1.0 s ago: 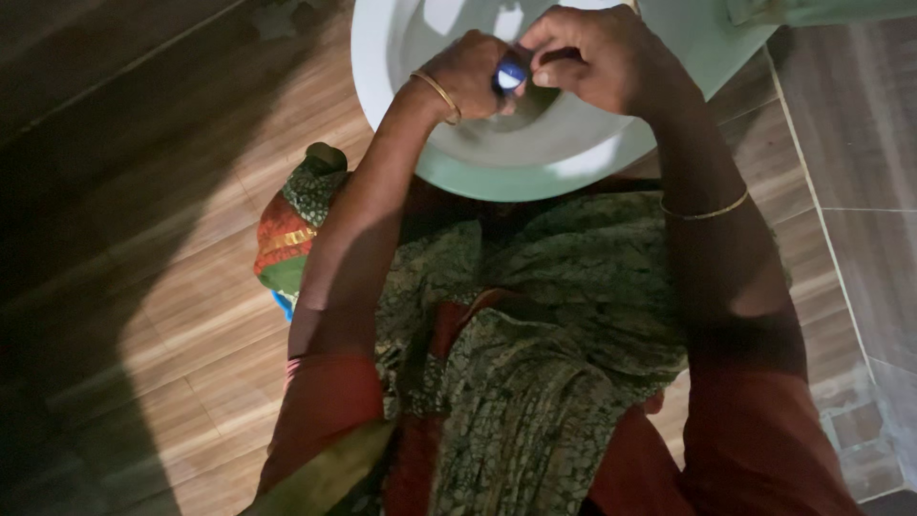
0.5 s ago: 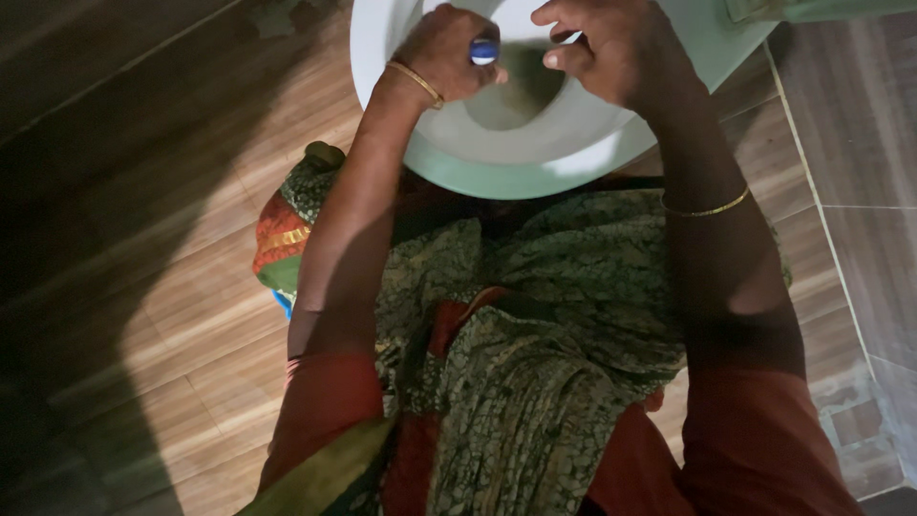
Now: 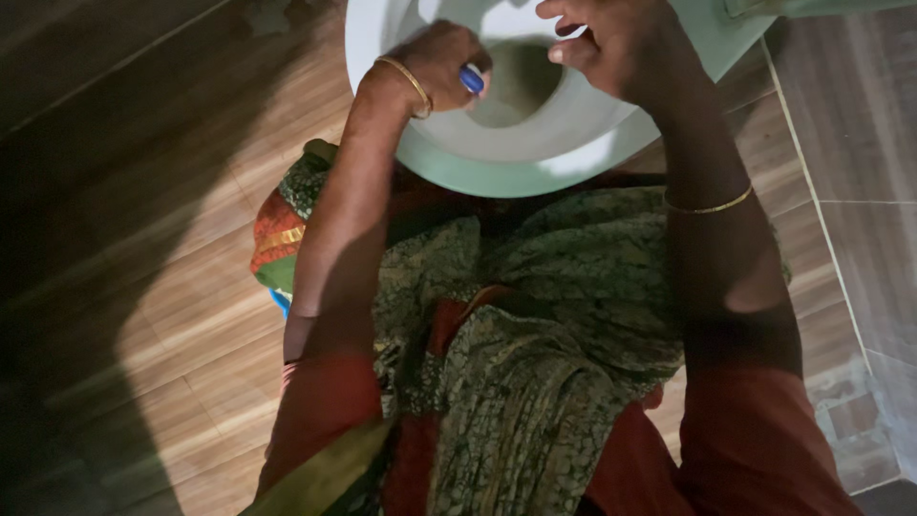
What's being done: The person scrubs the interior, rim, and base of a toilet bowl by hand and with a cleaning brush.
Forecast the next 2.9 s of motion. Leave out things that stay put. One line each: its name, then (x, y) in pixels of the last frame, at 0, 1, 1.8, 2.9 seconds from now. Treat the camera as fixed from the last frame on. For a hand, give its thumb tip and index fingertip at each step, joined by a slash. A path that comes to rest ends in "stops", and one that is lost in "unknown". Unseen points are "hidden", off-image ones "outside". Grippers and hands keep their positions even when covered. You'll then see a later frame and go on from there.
toilet brush with blue and white handle: (470, 79) (512, 65) (507, 103) (482, 106)
left hand: (470, 94)/(483, 91) (520, 104)/(521, 70) (485, 109)/(484, 87) (460, 69)/(472, 35)
right hand: (559, 54)/(553, 17) (497, 88)/(503, 44) (526, 114)/(522, 95) (508, 120)/(496, 90)

